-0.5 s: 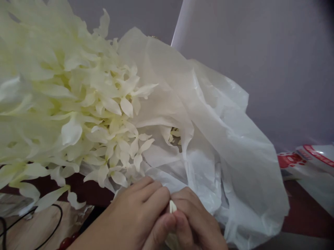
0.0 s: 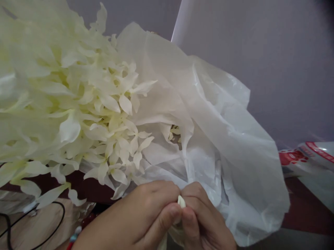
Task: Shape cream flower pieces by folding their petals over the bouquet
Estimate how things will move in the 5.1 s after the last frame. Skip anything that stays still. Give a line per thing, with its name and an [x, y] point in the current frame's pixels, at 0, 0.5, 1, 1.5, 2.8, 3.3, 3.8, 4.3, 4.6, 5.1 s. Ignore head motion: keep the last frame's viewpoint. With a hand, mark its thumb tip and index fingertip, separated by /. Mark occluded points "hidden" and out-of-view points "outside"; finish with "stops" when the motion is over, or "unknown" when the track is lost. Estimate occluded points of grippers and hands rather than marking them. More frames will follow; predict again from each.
cream three-petal flower piece: [181, 206] [173, 201] [184, 202] [176, 201] [173, 200] [173, 199] [173, 186] [174, 191] [175, 191] [171, 190]
left hand: [189, 206]/[178, 228] [182, 196]/[167, 215] [158, 176]/[156, 170] [180, 190]/[178, 199] [179, 188]/[176, 190] [170, 189]/[173, 194] [170, 190]/[175, 195] [171, 195]/[178, 201] [168, 195]/[177, 201] [164, 191]/[173, 197]
right hand: [183, 206]/[173, 224] [174, 202]/[164, 210] [183, 199]/[181, 192] [178, 199]/[181, 187] [172, 192]/[178, 190] [171, 193]/[171, 182] [178, 190]/[170, 186] [175, 191]/[167, 183] [173, 188]/[165, 196] [168, 181]/[159, 185]

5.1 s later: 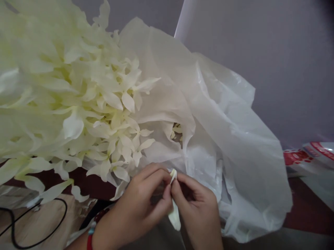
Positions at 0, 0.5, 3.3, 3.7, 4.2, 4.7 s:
cream three-petal flower piece: [173, 187] [171, 179] [170, 167] [176, 169] [182, 176] [181, 174]
left hand: [166, 188]/[175, 194] [165, 180]/[172, 185] [159, 167]/[175, 171] [164, 163]/[177, 166] [182, 181]/[184, 187] [177, 178]/[185, 181]
right hand: [170, 179]/[161, 183] [174, 182]/[163, 182] [224, 228]/[225, 211] [179, 182]/[188, 167] [183, 173]/[186, 164] [180, 175]/[184, 166]

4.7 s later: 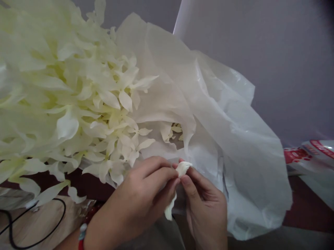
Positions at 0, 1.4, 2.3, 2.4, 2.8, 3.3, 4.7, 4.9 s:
cream three-petal flower piece: [180, 174] [176, 178] [178, 177] [177, 177] [178, 178] [176, 178] [179, 182] [181, 181]
left hand: [176, 178]/[184, 181] [177, 177]/[184, 186] [173, 177]/[180, 184] [172, 178]/[179, 184] [172, 181]/[177, 186] [163, 181]/[168, 189] [179, 184]/[177, 181] [179, 184]/[180, 185]
right hand: [179, 175]/[183, 166] [174, 179]/[177, 174] [175, 178]/[177, 175] [174, 179]/[175, 175] [171, 182]/[172, 176] [180, 174]/[174, 173] [182, 183]/[180, 175] [179, 184]/[183, 173]

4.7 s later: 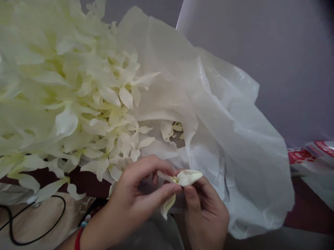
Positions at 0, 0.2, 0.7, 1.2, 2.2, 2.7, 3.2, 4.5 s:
cream three-petal flower piece: [180, 181] [182, 181] [179, 178] [178, 179] [174, 178] [176, 177] [176, 177] [172, 183]
left hand: [179, 183]/[177, 180] [180, 183]/[180, 184] [177, 182]/[180, 185] [176, 177]/[181, 187] [174, 179]/[175, 179] [172, 177]/[175, 182] [172, 179]/[177, 186] [172, 175]/[174, 180]
right hand: [182, 182]/[181, 174] [180, 183]/[184, 172] [180, 181]/[175, 176] [176, 181]/[180, 175] [171, 182]/[170, 182] [170, 183]/[172, 178] [171, 183]/[174, 176] [174, 182]/[169, 179]

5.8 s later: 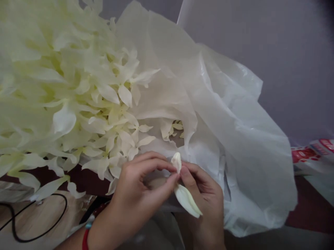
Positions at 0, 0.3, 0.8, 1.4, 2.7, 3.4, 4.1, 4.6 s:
cream three-petal flower piece: [178, 182] [179, 181] [180, 182] [176, 181] [171, 176] [177, 160] [181, 157] [179, 160]
left hand: [176, 172]/[180, 172] [175, 170]/[182, 173] [179, 174]/[183, 173] [174, 172]/[179, 175] [163, 174]/[170, 180] [171, 163]/[178, 166] [174, 164]/[182, 171] [174, 173]/[183, 165]
right hand: [179, 165]/[171, 168] [180, 163]/[173, 170] [180, 167]/[174, 171] [175, 171]/[173, 171] [167, 167]/[160, 166] [178, 165]/[166, 161] [180, 153]/[175, 161] [171, 160]/[171, 157]

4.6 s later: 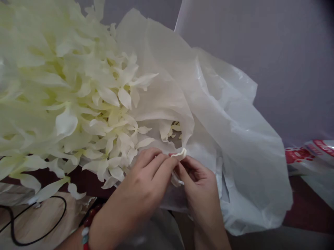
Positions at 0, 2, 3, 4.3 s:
left hand: [172, 173]/[181, 165] [158, 152]/[166, 158] [140, 199]/[150, 200] [175, 165]/[179, 167]
right hand: [169, 161]/[170, 158] [180, 153]/[177, 149] [175, 157]/[173, 150] [172, 169]/[171, 160]

